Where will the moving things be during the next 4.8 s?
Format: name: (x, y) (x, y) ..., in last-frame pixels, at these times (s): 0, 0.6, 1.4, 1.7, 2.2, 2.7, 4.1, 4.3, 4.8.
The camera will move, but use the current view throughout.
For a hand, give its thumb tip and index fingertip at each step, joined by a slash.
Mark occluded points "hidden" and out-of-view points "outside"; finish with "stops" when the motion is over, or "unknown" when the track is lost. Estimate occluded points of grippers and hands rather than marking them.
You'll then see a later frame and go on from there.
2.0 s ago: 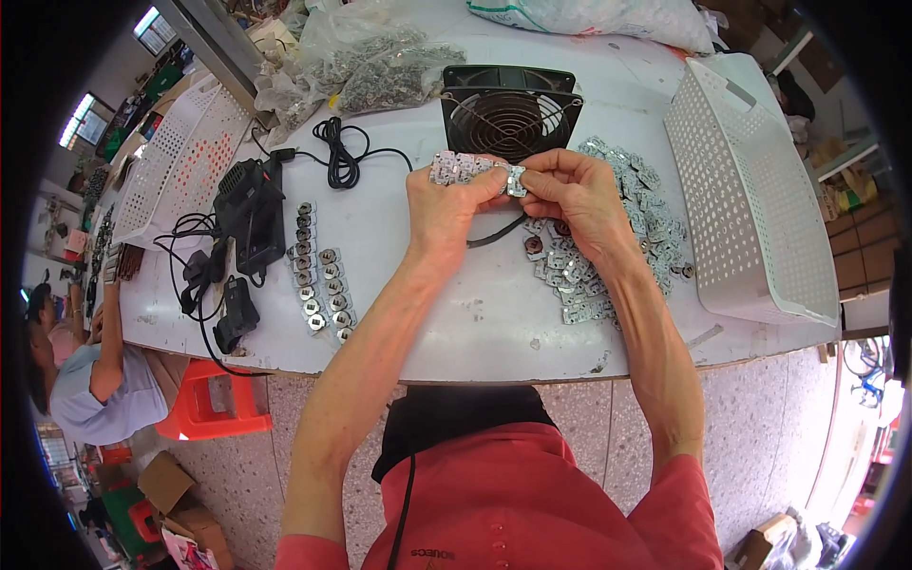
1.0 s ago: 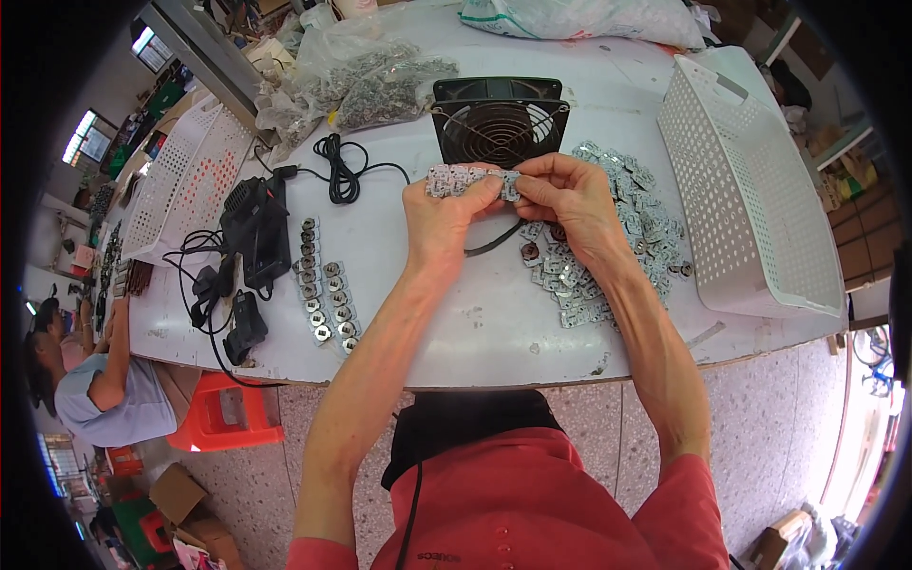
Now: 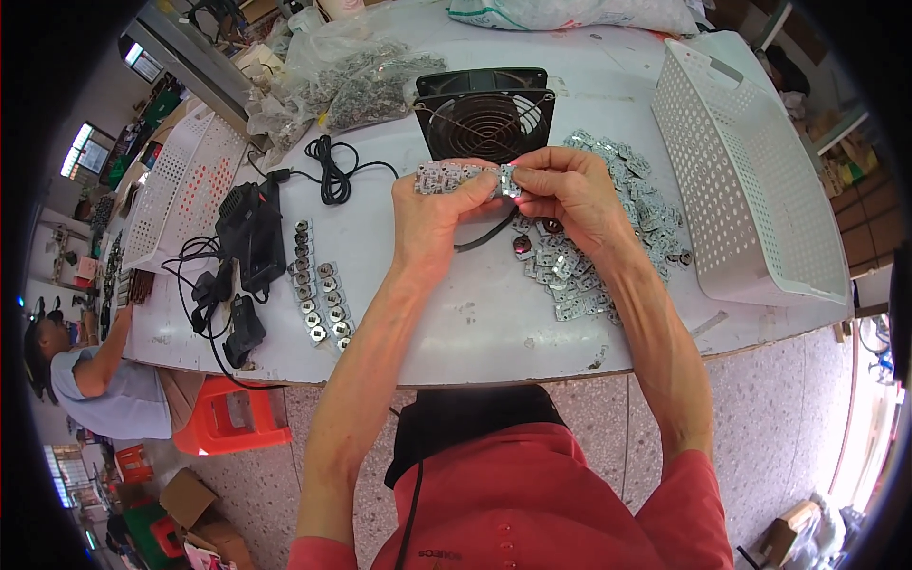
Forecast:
strip of small white circuit boards: (453, 178) (470, 170) (463, 168) (467, 171) (476, 179) (471, 185) stops
left hand: (490, 174)/(489, 169) (513, 186)/(513, 189) (470, 155)/(488, 159) (477, 160)/(487, 161) (483, 167)/(490, 166) (481, 175)/(485, 174) (494, 178)/(492, 173) stops

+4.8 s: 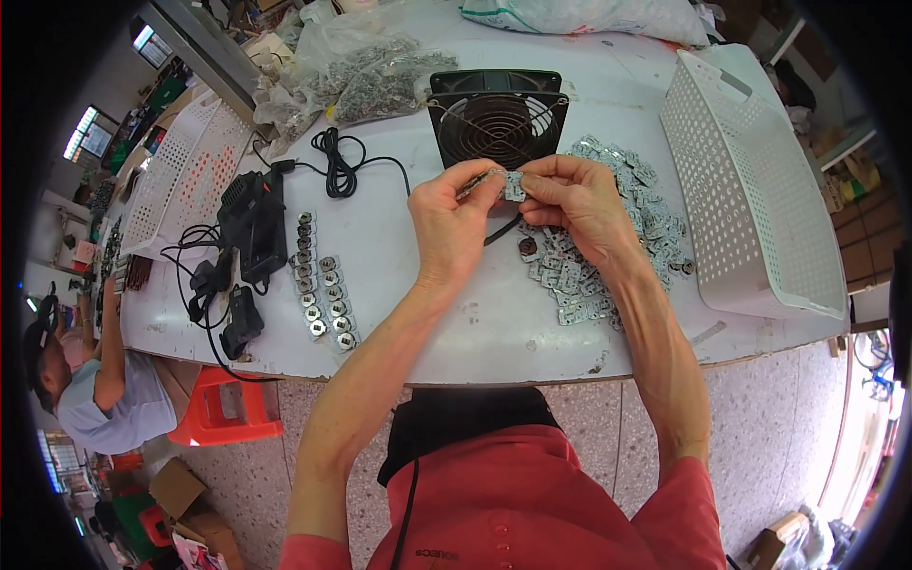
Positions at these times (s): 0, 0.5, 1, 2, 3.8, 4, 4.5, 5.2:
strip of small white circuit boards: (477, 184) (471, 178) (474, 191) (502, 188) (469, 186) (466, 186) (471, 188) hidden
small white circuit board: (514, 187) (515, 184) (519, 189) hidden (523, 189) (519, 189) (525, 178) (532, 179)
left hand: (500, 178)/(500, 173) (498, 171)/(498, 166) (505, 184)/(506, 177) (538, 194)/(538, 188) (508, 187)/(513, 172) (505, 185)/(510, 173) (509, 186)/(511, 173) (526, 200)/(525, 166)
right hand: (526, 178)/(520, 176) (528, 179)/(523, 175) (531, 178)/(528, 176) (579, 143)/(572, 139) (539, 188)/(531, 182) (534, 184)/(526, 178) (538, 173)/(532, 168) (546, 175)/(542, 169)

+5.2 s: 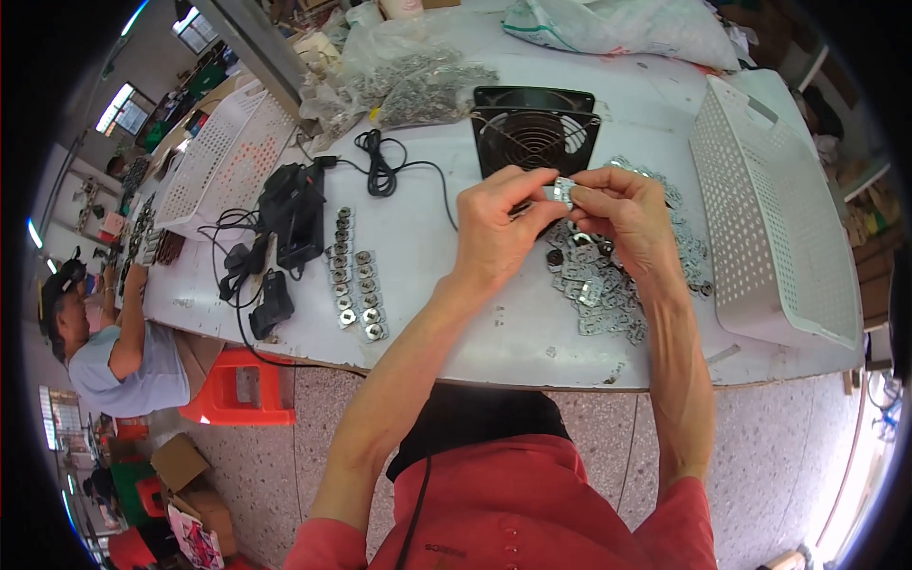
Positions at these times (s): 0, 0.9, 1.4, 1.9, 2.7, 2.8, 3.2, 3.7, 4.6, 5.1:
strip of small white circuit boards: hidden hidden (532, 199) (536, 201) (551, 193) (546, 194) (537, 190) (538, 184) (535, 184) (530, 181)
silver coin cell battery: hidden (616, 161) (551, 199) hidden hidden hidden hidden hidden hidden hidden
left hand: (556, 211)/(557, 179) (588, 251)/(599, 215) (508, 144)/(564, 152) (506, 146)/(566, 153) (533, 168)/(551, 168) (530, 180)/(544, 174) (533, 182)/(544, 174) (541, 188)/(543, 174) stops
right hand: (577, 189)/(573, 184) (622, 165)/(618, 160) (563, 195)/(555, 190) (553, 202)/(546, 192) (575, 190)/(570, 181) (569, 193)/(564, 187) stops

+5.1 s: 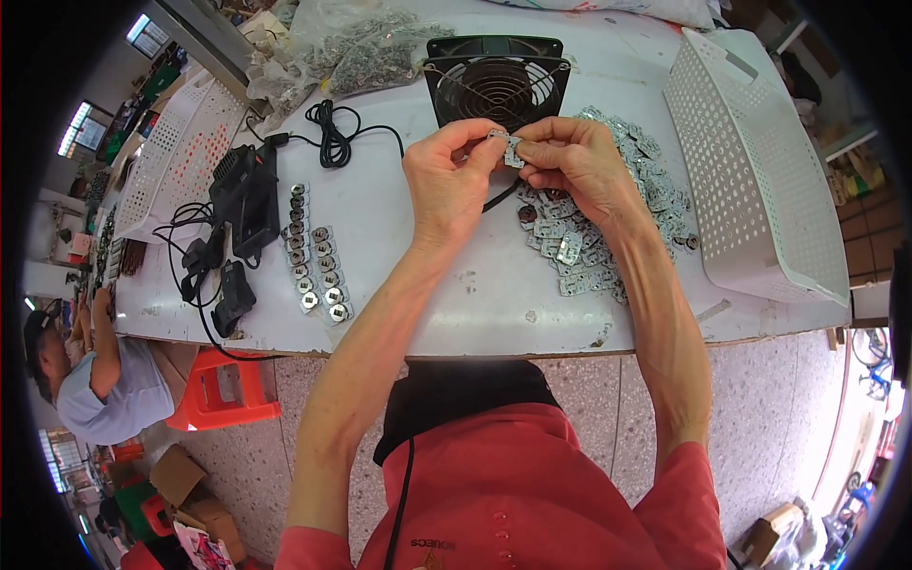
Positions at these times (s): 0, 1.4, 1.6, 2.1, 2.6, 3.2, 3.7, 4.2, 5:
strip of small white circuit boards: (496, 137) hidden hidden hidden (498, 140) (515, 164) (514, 162) (525, 163) (515, 161)
silver coin cell battery: hidden hidden hidden (570, 113) (525, 150) hidden hidden hidden hidden
left hand: (501, 142)/(502, 131) (513, 145)/(513, 141) (519, 154)/(521, 153) (548, 184)/(547, 178) (493, 134)/(502, 123) (505, 151)/(513, 143) (508, 155)/(512, 145) (510, 155)/(521, 142) (501, 153)/(511, 143)
right hand: (521, 148)/(516, 142) (539, 142)/(535, 138) (539, 149)/(538, 145) (584, 109)/(579, 113) (535, 146)/(534, 142) (529, 162)/(529, 157) (525, 161)/(522, 154) (536, 154)/(535, 151) (529, 155)/(524, 149)

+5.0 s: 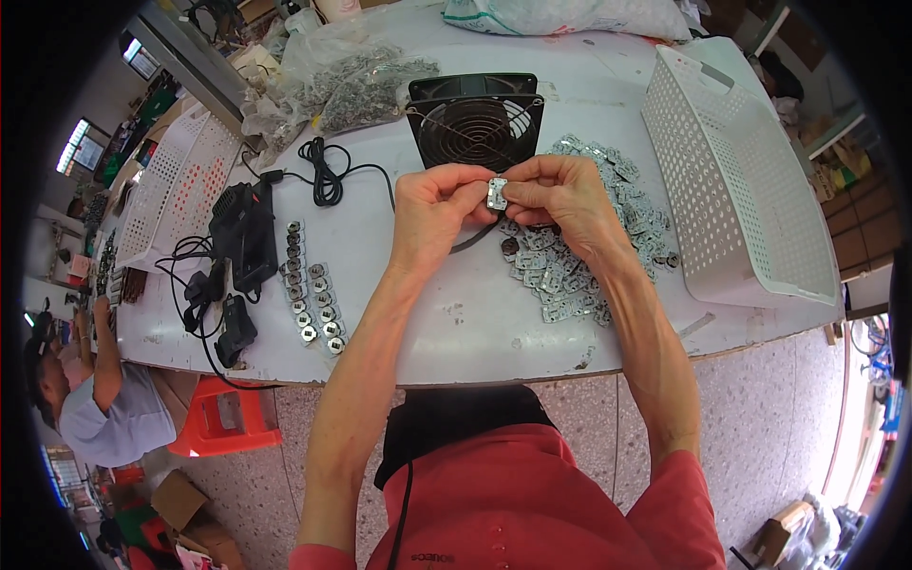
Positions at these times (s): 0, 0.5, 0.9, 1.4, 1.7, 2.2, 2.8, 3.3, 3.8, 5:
strip of small white circuit boards: (496, 194) (495, 191) (495, 190) (498, 190) (499, 190) (504, 185) (490, 175) (479, 182) (467, 192) hidden
left hand: (483, 188)/(492, 177) (481, 185)/(490, 175) (482, 185)/(491, 173) (484, 185)/(493, 173) (485, 185)/(494, 173) (492, 188)/(495, 168) (475, 189)/(473, 173) (459, 192)/(463, 158) (465, 200)/(461, 165) (549, 233)/(559, 204)
right hand: (509, 188)/(504, 182) (506, 187)/(502, 179) (507, 183)/(502, 176) (510, 182)/(505, 177) (510, 183)/(505, 177) (515, 180)/(512, 171) (507, 175)/(500, 167) (493, 180)/(491, 175) (473, 190)/(472, 178) (578, 134)/(574, 132)

